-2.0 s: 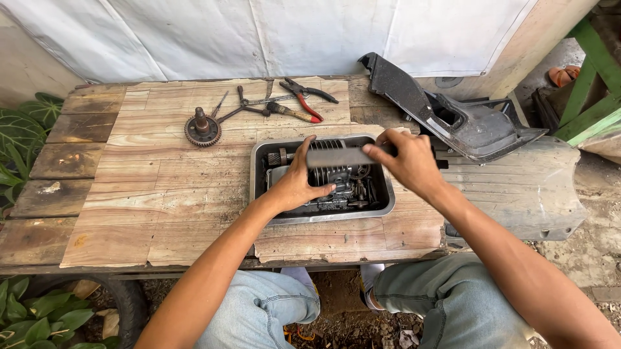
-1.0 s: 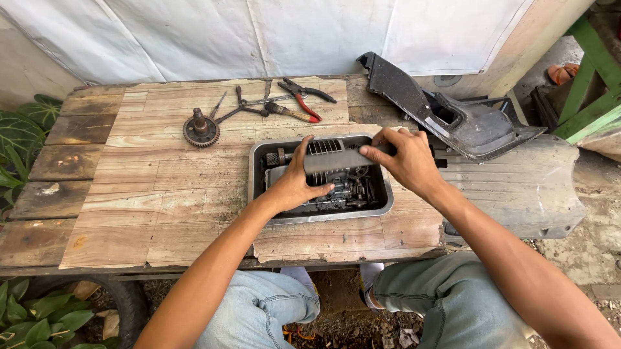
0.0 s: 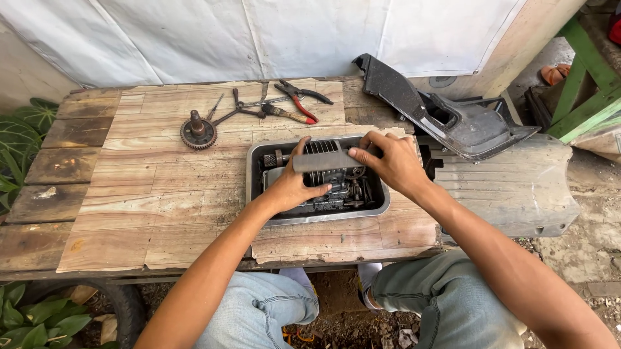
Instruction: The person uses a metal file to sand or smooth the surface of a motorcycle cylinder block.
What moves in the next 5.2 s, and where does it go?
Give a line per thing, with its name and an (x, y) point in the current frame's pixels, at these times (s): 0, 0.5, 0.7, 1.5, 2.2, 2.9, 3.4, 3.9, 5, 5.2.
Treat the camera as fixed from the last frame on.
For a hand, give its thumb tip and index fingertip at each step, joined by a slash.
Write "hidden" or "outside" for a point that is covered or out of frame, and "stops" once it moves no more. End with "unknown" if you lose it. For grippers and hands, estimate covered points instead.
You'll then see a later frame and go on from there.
flat metal file: (338, 160) (351, 152) (332, 163) (337, 160) (349, 148) (334, 166) (335, 163) (337, 161) (335, 167) (342, 165)
right hand: (351, 155)/(365, 152) (365, 147)/(380, 143) (347, 157)/(363, 150) (349, 155)/(367, 150) (364, 144)/(379, 145) (345, 160)/(362, 151) (348, 161)/(364, 154) (350, 159)/(366, 154) (350, 161)/(366, 151) (355, 157)/(368, 155)

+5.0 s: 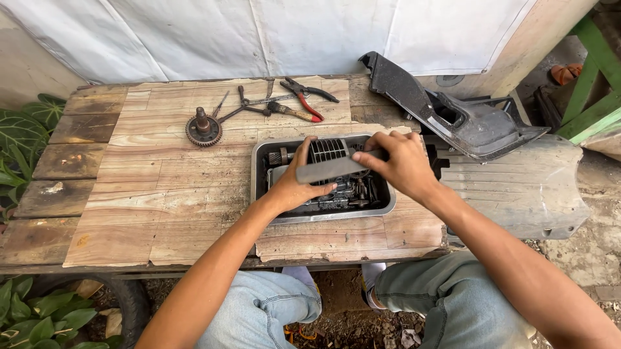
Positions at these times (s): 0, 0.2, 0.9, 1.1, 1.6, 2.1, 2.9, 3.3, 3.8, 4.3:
flat metal file: (341, 167) (347, 165) (348, 161) (383, 137) (381, 138) (381, 134) (347, 154) (382, 133) (370, 150) (340, 157)
right hand: (355, 161)/(371, 151) (360, 156)/(373, 155) (365, 155)/(382, 152) (395, 134)/(413, 137) (394, 133)/(411, 136) (395, 130)/(410, 133) (365, 147)/(382, 147) (398, 130)/(409, 137) (383, 146)/(398, 150) (355, 150)/(373, 145)

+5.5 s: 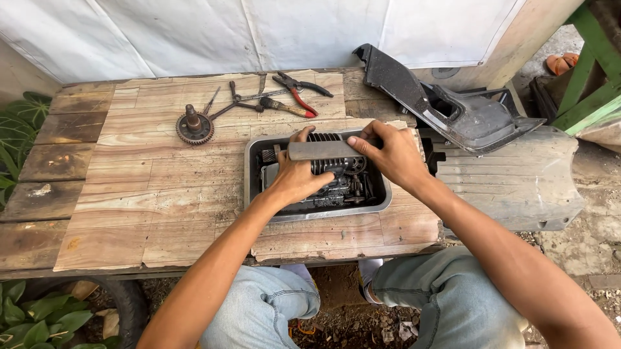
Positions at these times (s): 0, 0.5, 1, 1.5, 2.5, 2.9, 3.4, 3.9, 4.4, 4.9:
flat metal file: (335, 149) (330, 148) (356, 141) (372, 133) (358, 146) (330, 146) (338, 150) (347, 143) (360, 133) (369, 126)
left hand: (331, 180)/(307, 126) (326, 180)/(302, 127) (331, 181)/(308, 121) (329, 180)/(305, 121) (330, 198)/(309, 124) (324, 196)/(308, 129) (325, 197)/(302, 127) (323, 194)/(310, 134) (320, 196)/(311, 139) (320, 194)/(305, 133)
right hand: (351, 141)/(366, 143) (348, 141)/(360, 145) (373, 136)/(380, 142) (386, 128)/(393, 133) (370, 140)/(374, 143) (349, 139)/(358, 141) (356, 144)/(365, 147) (363, 137)/(373, 142) (376, 127)/(387, 131) (383, 122)/(398, 125)

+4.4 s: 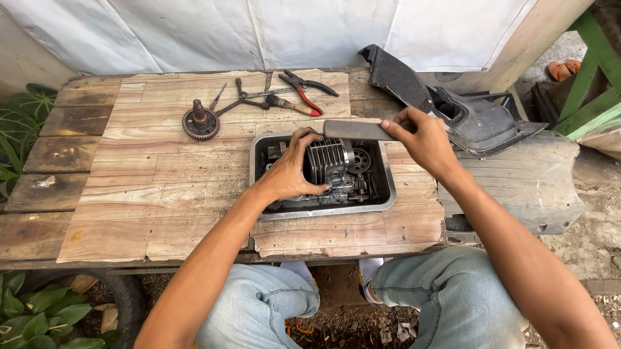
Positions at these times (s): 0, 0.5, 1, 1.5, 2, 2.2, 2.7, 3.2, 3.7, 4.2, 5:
flat metal file: (368, 131) (377, 124) (365, 136) (351, 150) (344, 157) (373, 126) (379, 128) (348, 138) (346, 136) (345, 142) (340, 146)
left hand: (325, 194)/(317, 136) (325, 191)/(312, 130) (325, 191)/(312, 126) (324, 192)/(307, 121) (326, 192)/(313, 126) (329, 192)/(314, 127) (329, 192)/(314, 128) (328, 194)/(305, 122) stops
right hand: (384, 126)/(395, 129) (391, 120)/(406, 124) (379, 131)/(391, 130) (368, 143)/(377, 145) (359, 149)/(371, 149) (386, 121)/(401, 126) (393, 123)/(405, 128) (365, 133)/(376, 140) (361, 131)/(376, 135) (361, 138)/(375, 143) (355, 142)/(370, 141)

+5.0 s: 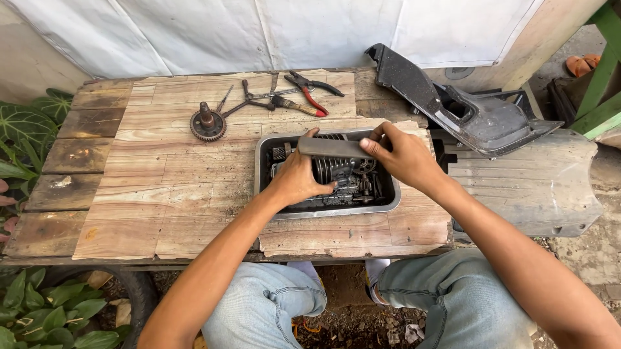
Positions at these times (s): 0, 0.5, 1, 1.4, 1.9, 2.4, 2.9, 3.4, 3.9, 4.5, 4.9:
flat metal file: (346, 148) (353, 143) (360, 139) (351, 149) (356, 145) (359, 140) (360, 140) (352, 148) (364, 135) (358, 138) (347, 147)
left hand: (337, 190)/(312, 126) (345, 187)/(312, 132) (346, 188)/(312, 135) (347, 188)/(314, 134) (345, 189)/(315, 133) (327, 151)/(312, 136) (322, 148)/(314, 136) (322, 149)/(309, 135) (320, 150)/(308, 143) (312, 153)/(303, 140) (312, 154)/(309, 143)
right hand: (361, 143)/(377, 143) (363, 165)/(362, 135) (366, 162)/(365, 132) (363, 171)/(360, 142) (367, 171)/(362, 141) (368, 168)/(367, 132) (367, 165)/(369, 131) (360, 171)/(361, 138) (374, 162)/(376, 129) (367, 164)/(369, 129) (359, 176)/(355, 140)

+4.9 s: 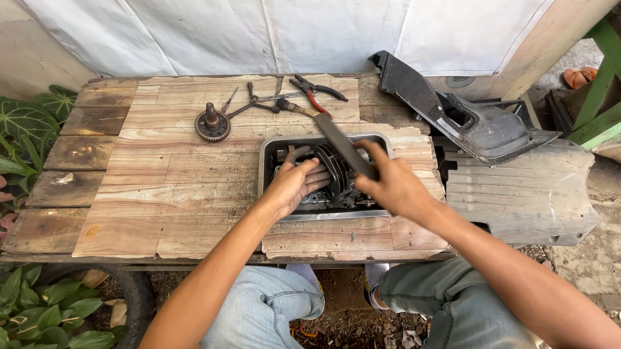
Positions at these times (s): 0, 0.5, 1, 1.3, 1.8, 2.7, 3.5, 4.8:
flat metal file: (349, 153) (361, 143) (365, 142) (357, 145) (359, 146) (367, 137) (353, 142) (355, 151)
finned motorcycle cylinder block: (336, 170) (338, 166) (339, 166) (337, 167) (338, 164) (335, 156) (330, 160) (334, 165)
left hand: (314, 159)/(312, 148) (315, 158)/(310, 148) (312, 155)/(309, 148) (312, 153)/(308, 146) (318, 151)/(309, 143) (337, 170)/(313, 135) (338, 176)/(311, 135) (342, 184)/(313, 141)
right hand: (361, 182)/(357, 146) (372, 171)/(373, 137) (375, 166)/(375, 135) (365, 169)/(365, 135) (369, 171)/(363, 139) (374, 160)/(376, 126) (368, 171)/(360, 135) (366, 175)/(359, 140)

